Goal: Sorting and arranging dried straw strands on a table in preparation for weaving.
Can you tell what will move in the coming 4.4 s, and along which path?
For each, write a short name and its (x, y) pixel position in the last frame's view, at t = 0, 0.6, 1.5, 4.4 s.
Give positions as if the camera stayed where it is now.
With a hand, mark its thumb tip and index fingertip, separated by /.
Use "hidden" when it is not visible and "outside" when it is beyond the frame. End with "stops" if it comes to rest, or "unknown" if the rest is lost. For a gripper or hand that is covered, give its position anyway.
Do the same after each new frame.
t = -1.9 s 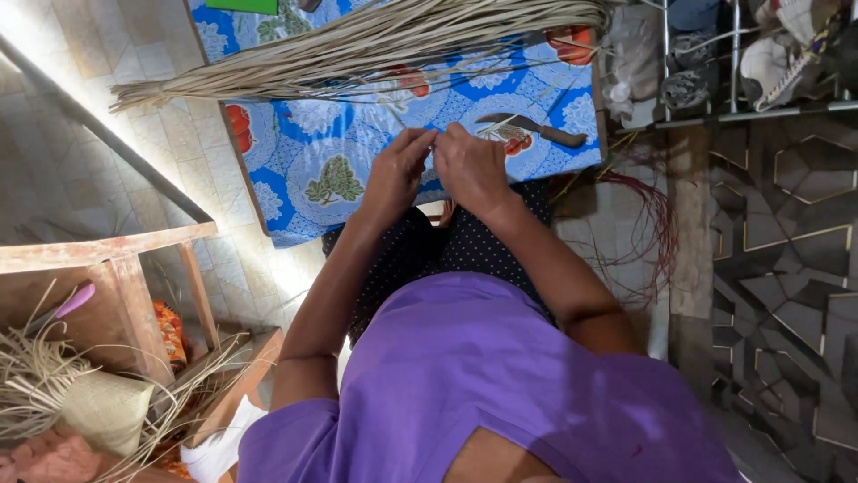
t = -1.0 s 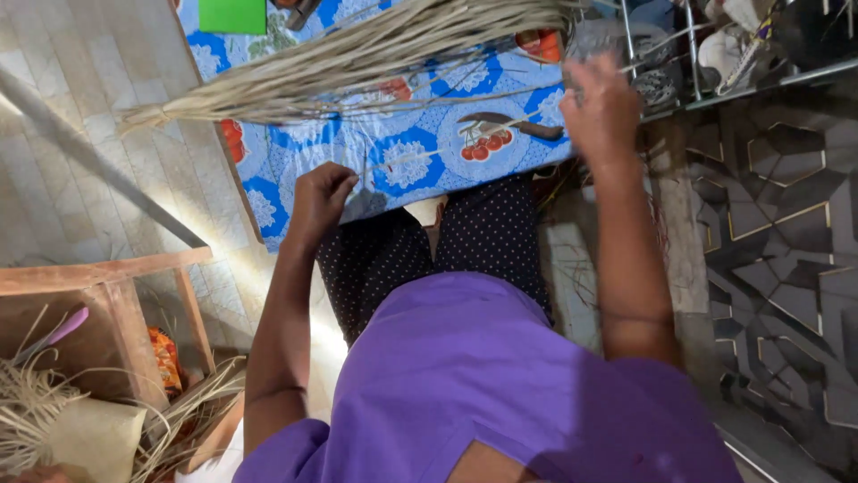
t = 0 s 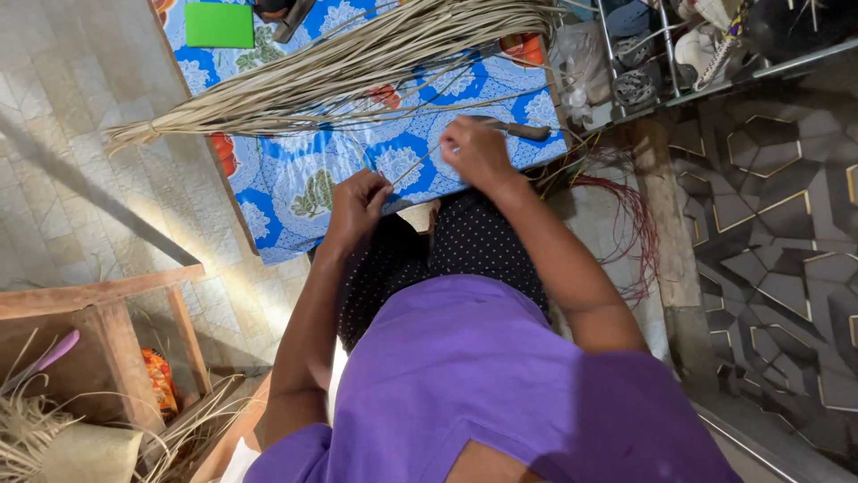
long dried straw strand: (417, 162) (399, 117) (436, 145) (553, 160)
left hand: (393, 189)/(391, 192) (365, 145)/(365, 128) (355, 224)/(360, 229) (307, 66)/(329, 62)
right hand: (445, 142)/(449, 145) (463, 119)/(457, 124) (529, 70)/(520, 73) (767, 168)/(740, 143)

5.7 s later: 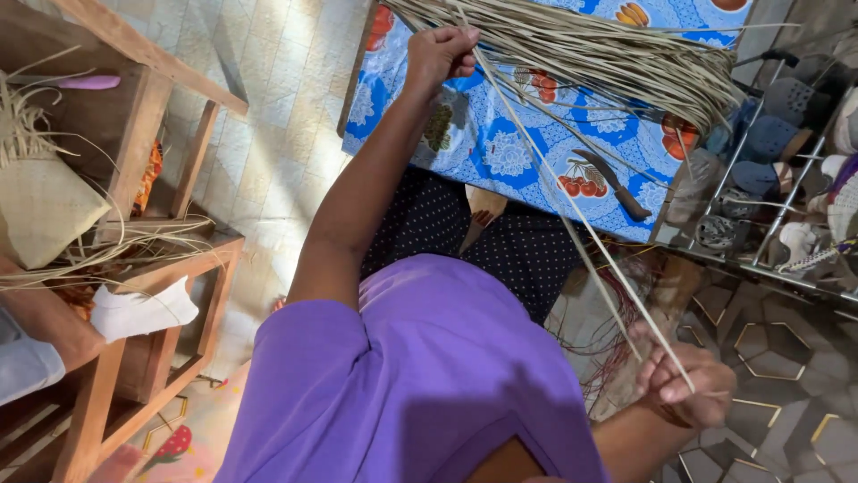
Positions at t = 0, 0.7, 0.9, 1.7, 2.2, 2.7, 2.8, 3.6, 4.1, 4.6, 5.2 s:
long dried straw strand: (579, 215) (559, 193) (571, 190) (525, 171) (492, 160) (524, 169) (532, 168) (524, 137) stops
left hand: (478, 34)/(475, 41) (436, 31)/(435, 36) (443, 33)/(442, 37) (405, 47)/(404, 45) (358, 49)/(357, 47) (414, 70)/(402, 31) (443, 92)/(438, 56) (476, 66)/(473, 27) (484, 56)/(489, 22) (488, 63)/(489, 26) (484, 67)/(486, 28)
right hand: (685, 391)/(662, 397) (701, 351)/(688, 342) (723, 360)/(714, 352) (663, 308)/(665, 308) (634, 277)/(648, 280) (650, 253)/(659, 252) (667, 243)/(679, 238) (566, 101)/(566, 92) (533, 110)/(537, 122) (624, 144)/(626, 146) (667, 93)/(667, 93)

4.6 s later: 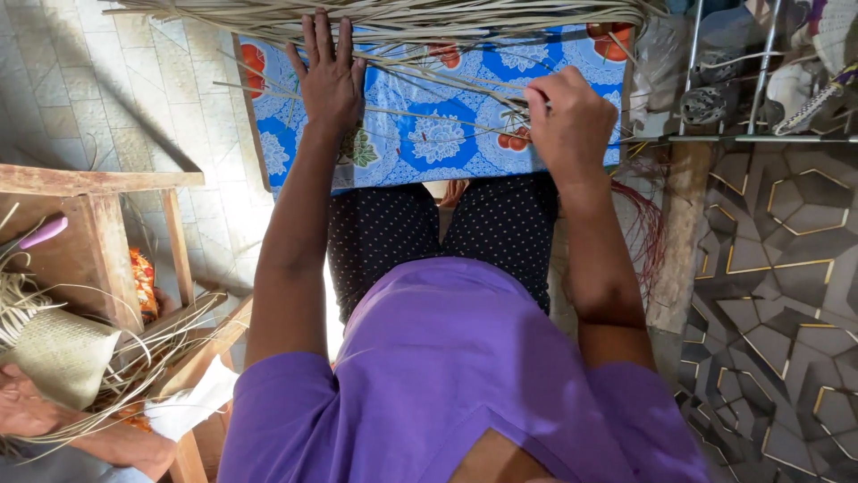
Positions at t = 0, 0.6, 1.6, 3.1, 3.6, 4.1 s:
long dried straw strand: hidden (555, 4) outside (578, 24) (600, 5) outside
left hand: (364, 55)/(346, 15) (360, 62)/(342, 21) (385, 68)/(384, 46) (331, 70)/(329, 85) (280, 31)/(280, 49) (339, 6)/(346, 11)
right hand: (524, 87)/(526, 90) outside outside unknown

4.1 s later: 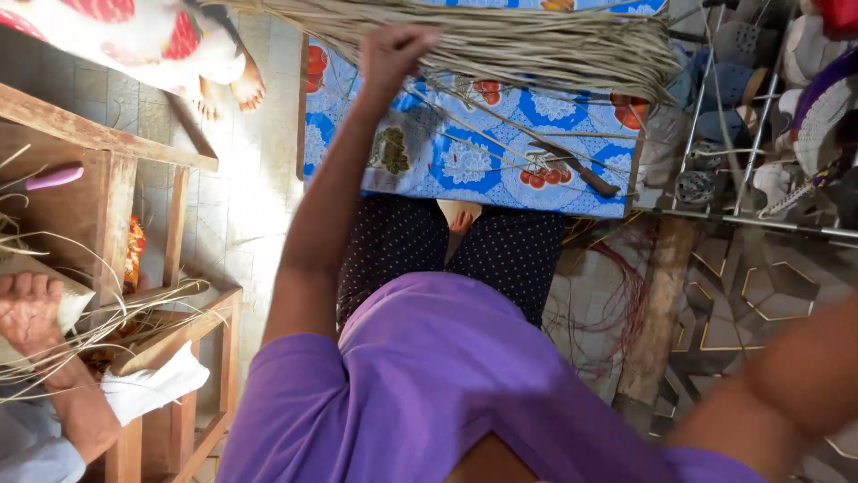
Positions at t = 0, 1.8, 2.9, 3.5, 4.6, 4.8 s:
long dried straw strand: (643, 27) (671, 14) (496, 178) (485, 176) (496, 160) (470, 175)
left hand: (433, 36)/(435, 42) (456, 5)/(455, 21) (439, 31)/(439, 43) (379, 29)/(380, 41) (363, 64)/(367, 67) (294, 78)/(291, 82)
right hand: (764, 108)/(762, 94) outside (558, 309)/(556, 314) (598, 296)/(589, 299) (680, 279)/(661, 284) (622, 275)/(620, 280)

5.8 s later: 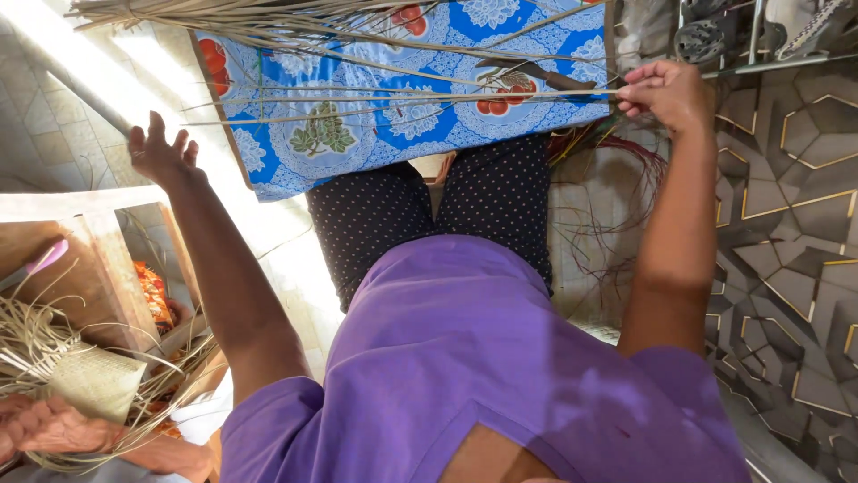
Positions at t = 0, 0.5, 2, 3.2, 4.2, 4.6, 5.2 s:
left hand: (151, 126)/(135, 125) (283, 89)/(222, 63) (378, 62)/(377, 29) (367, 69)/(365, 41) outside outside outside
right hand: (620, 95)/(625, 84) (628, 59)/(622, 62) outside outside outside unknown

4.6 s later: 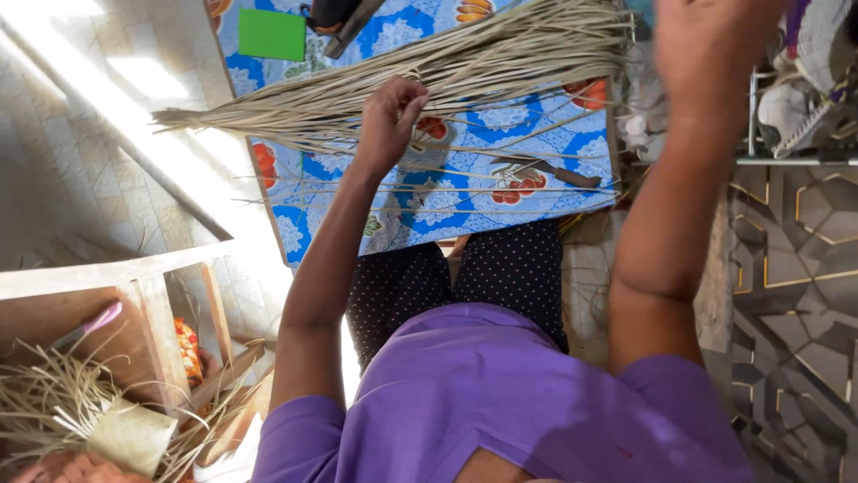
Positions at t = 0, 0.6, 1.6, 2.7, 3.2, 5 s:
long dried straw strand: (536, 47) (564, 37) (491, 114) (544, 102) (484, 88) (457, 218)
left hand: (425, 96)/(424, 103) (442, 98)/(440, 104) (490, 125)/(487, 131) (359, 154)/(357, 165) (470, 101)/(476, 107) (451, 216)/(465, 232)

